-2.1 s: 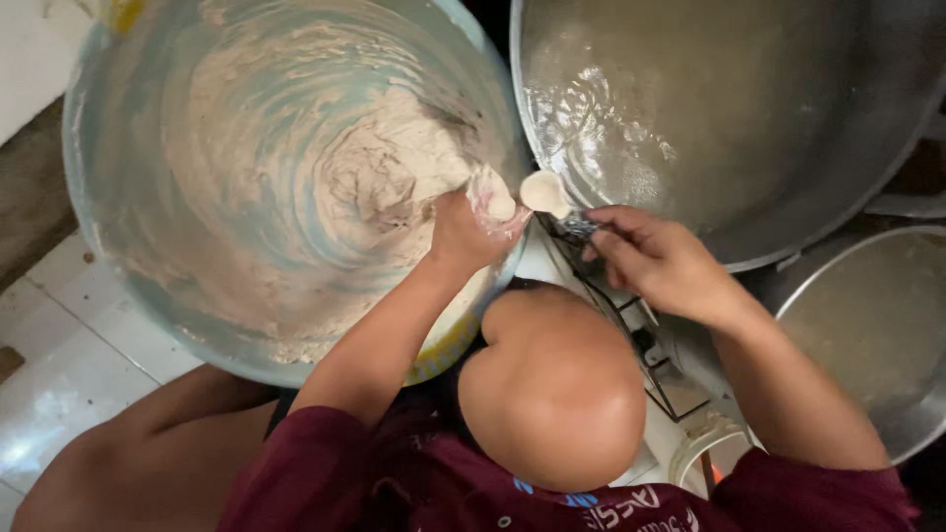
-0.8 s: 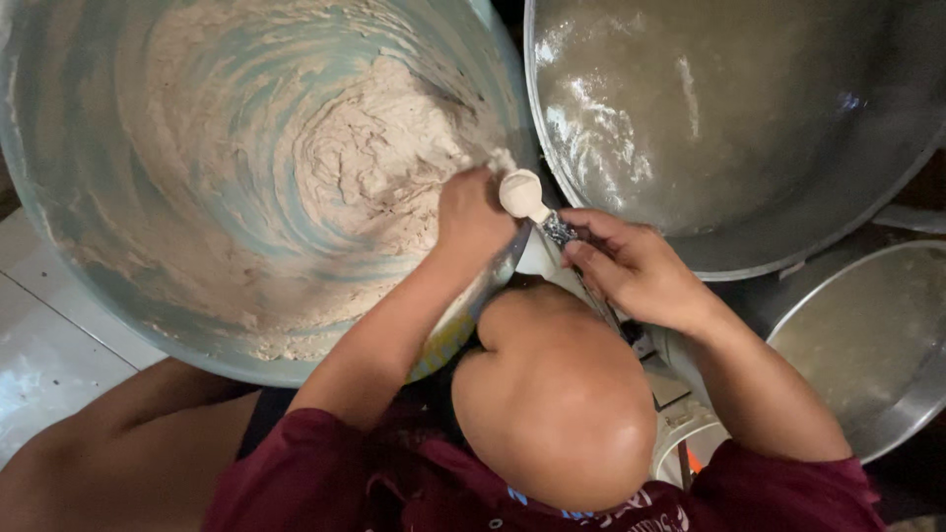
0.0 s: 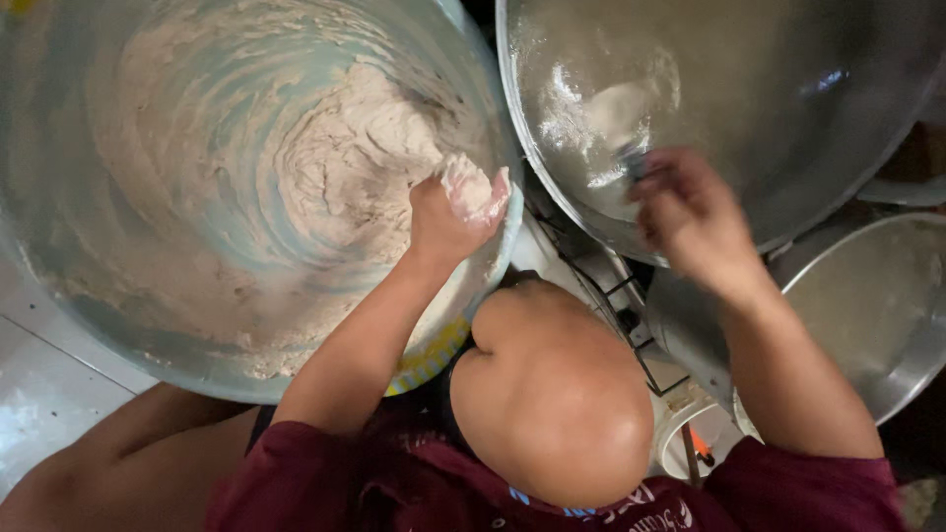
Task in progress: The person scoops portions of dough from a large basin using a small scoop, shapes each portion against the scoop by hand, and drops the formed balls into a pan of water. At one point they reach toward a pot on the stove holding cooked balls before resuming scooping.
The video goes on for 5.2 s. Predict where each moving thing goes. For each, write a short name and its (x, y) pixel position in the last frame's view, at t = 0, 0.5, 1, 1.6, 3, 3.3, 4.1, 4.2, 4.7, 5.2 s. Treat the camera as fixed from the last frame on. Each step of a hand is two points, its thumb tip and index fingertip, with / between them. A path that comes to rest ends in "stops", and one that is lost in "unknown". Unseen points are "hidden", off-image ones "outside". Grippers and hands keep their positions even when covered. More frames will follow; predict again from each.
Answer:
small white scoop with dark handle: (628, 145) (549, 203) (587, 181) (585, 177) (629, 172) (566, 190) (627, 165) (643, 155) (570, 194) (609, 185)
mass of pale dough: (359, 158) (361, 154) (363, 155) (386, 160) (369, 158) (369, 158) (375, 158) (377, 161) (366, 158) (368, 158)
left hand: (495, 178)/(474, 191) (488, 195)/(479, 179) (501, 180)/(481, 189) (403, 121)/(364, 122) (478, 181)/(467, 173) (512, 188)/(490, 193) (440, 196)/(389, 206) (457, 203)/(428, 192) (521, 182)/(499, 188) (479, 177)/(446, 185)
right hand: (650, 191)/(642, 160) (588, 240)/(569, 207) (610, 224)/(603, 190) (612, 210)/(593, 182) (643, 209)/(641, 166) (599, 230)/(590, 194) (645, 198)/(627, 177) (650, 191)/(656, 157) (608, 239)/(596, 202) (626, 229)/(625, 189)

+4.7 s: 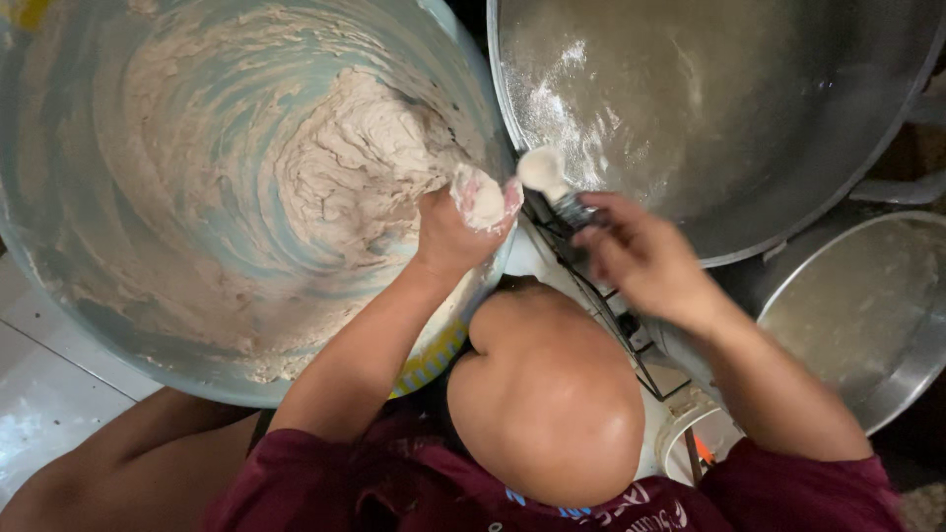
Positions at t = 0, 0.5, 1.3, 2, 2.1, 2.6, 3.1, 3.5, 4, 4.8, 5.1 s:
small white scoop with dark handle: (560, 197) (599, 187) (536, 211) (573, 196) (544, 202) (590, 197) (558, 205) (532, 204) (669, 153) (532, 221) (623, 191)
left hand: (510, 185)/(490, 191) (472, 181)/(440, 190) (486, 189)/(474, 177) (498, 187)/(481, 195) (511, 197)/(493, 189) (471, 186)/(454, 185) (510, 202)/(494, 194) (475, 190)/(468, 178) (460, 123)/(432, 127) (497, 195)/(483, 182) (476, 182)/(456, 187)
right hand: (598, 240)/(585, 204) (616, 230)/(615, 191) (570, 245)/(554, 216) (603, 234)/(592, 200) (571, 248)/(567, 205) (612, 238)/(605, 201) (590, 245)/(580, 205) (564, 239)/(546, 211) (681, 192)/(688, 155) (567, 251)/(550, 221) (640, 225)/(645, 184)

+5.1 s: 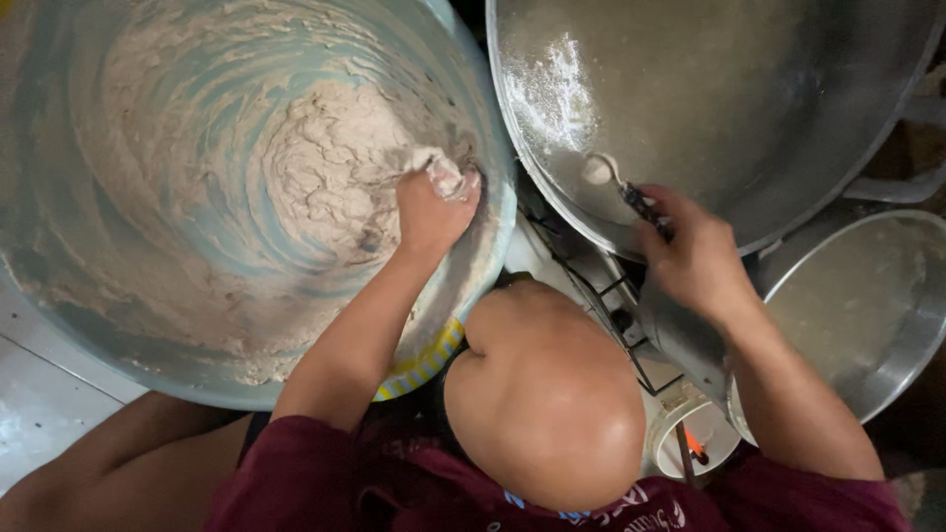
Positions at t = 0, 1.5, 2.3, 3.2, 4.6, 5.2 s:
small white scoop with dark handle: (624, 188) (695, 147) (529, 216) (535, 213) (534, 207) (628, 170)
mass of pale dough: (344, 167) (370, 168) (359, 160) stops
left hand: (475, 177)/(454, 182) (328, 152)/(312, 162) (510, 201)/(497, 194) (513, 204)/(495, 194) (508, 194)/(494, 187) (477, 182)/(460, 191)
right hand: (641, 222)/(646, 181) (698, 179)/(706, 150) (561, 256)/(552, 210) (565, 253)/(562, 207) (564, 243)/(559, 205) (645, 208)/(645, 178)

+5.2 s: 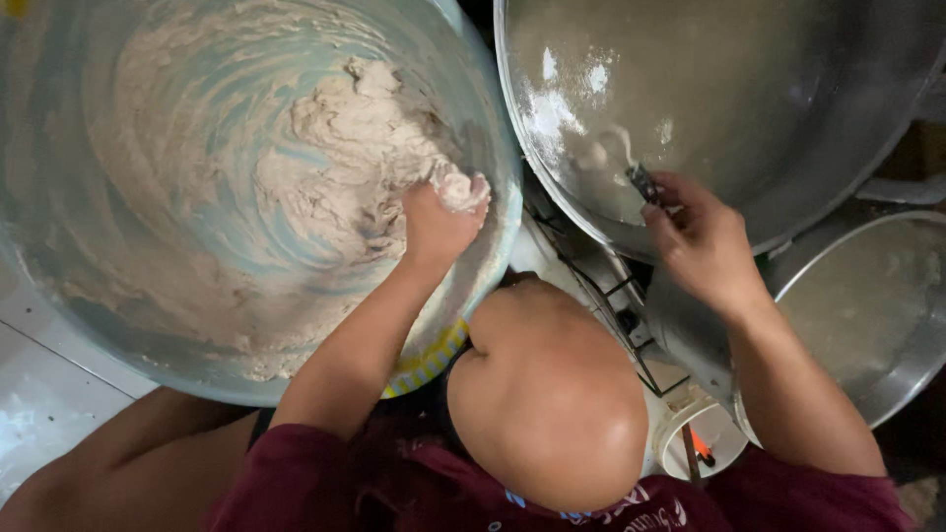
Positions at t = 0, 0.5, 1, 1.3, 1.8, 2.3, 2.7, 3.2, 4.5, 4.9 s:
small white scoop with dark handle: (634, 170) (533, 217) (642, 169) (551, 199) (580, 169) (693, 96) (532, 201) (626, 164) (562, 198) (534, 199)
mass of pale dough: (359, 160) (359, 160) (359, 160) (359, 160) (381, 164) (352, 152) (360, 158) stops
left hand: (483, 182)/(465, 190) (513, 195)/(499, 191) (484, 193)/(468, 196) (514, 195)/(495, 192) (419, 124)/(370, 121) (481, 183)/(473, 167) (513, 191)/(501, 184) (475, 173)/(461, 179) (515, 192)/(496, 190) (469, 179)/(455, 170)
right hand: (651, 208)/(652, 178) (565, 251)/(549, 221) (653, 211)/(657, 179) (583, 243)/(577, 202) (607, 199)/(587, 174) (690, 140)/(699, 116) (560, 238)/(554, 198) (649, 210)/(650, 169) (599, 245)/(590, 205) (574, 231)/(547, 208)

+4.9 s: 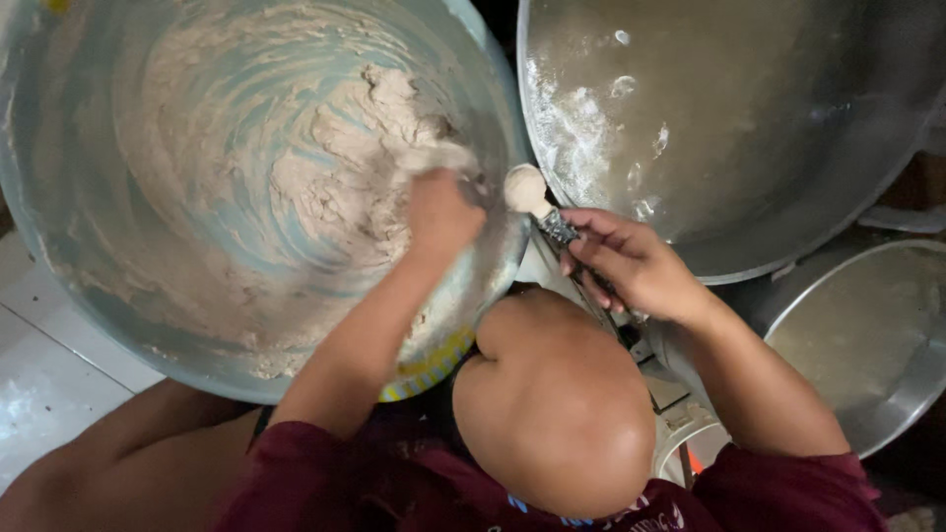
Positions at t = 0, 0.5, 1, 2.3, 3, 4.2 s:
small white scoop with dark handle: (544, 213) (659, 131) (548, 214) (572, 190) (532, 199) (543, 167)
left hand: (480, 190)/(466, 181) (494, 204)/(466, 189) (530, 210)/(515, 191) (487, 191)/(478, 184) (511, 192)/(498, 176) (503, 166)/(481, 169)
right hand: (582, 246)/(557, 222) (660, 175)/(673, 144) (577, 255)/(576, 214) (598, 229)/(585, 190) (559, 240)/(554, 192) (581, 220)/(575, 185)

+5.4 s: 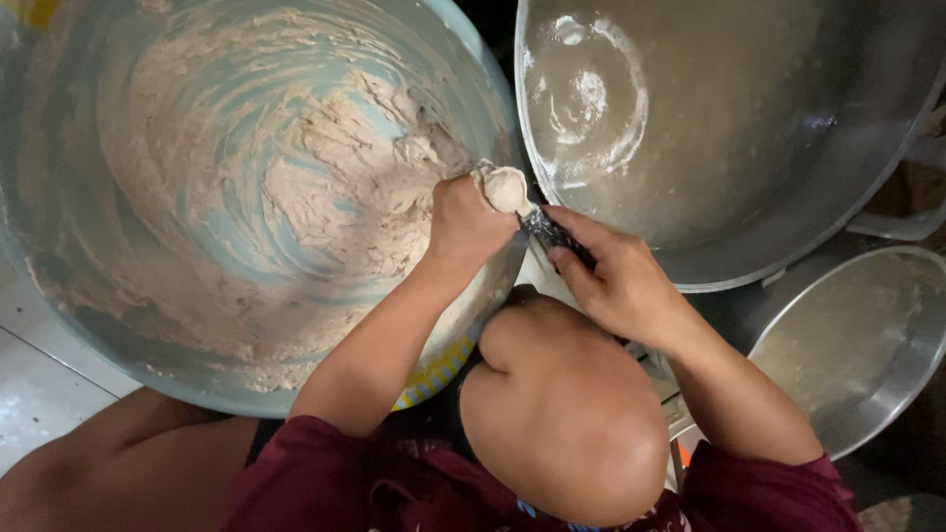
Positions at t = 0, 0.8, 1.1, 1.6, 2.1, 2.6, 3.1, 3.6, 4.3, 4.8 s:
small white scoop with dark handle: (529, 213) (602, 177) (538, 223) (640, 172) (695, 146) (542, 241) (639, 193) (542, 232) (660, 123) (541, 220)
left hand: (514, 192)/(505, 188) (507, 188)/(492, 203) (521, 207)/(509, 198) (403, 242)/(403, 224) (505, 193)/(484, 208) (510, 203)/(507, 197) (491, 197)/(475, 211) (520, 215)/(508, 204) (498, 192)/(483, 196) (523, 211)/(513, 198)
right hand: (558, 253)/(545, 210) (623, 215)/(618, 172) (568, 262)/(557, 214) (649, 220)/(642, 179) (694, 198)/(696, 177) (575, 272)/(553, 254) (654, 241)/(651, 212) (570, 268)/(552, 235) (659, 170)/(671, 141) (572, 260)/(567, 221)

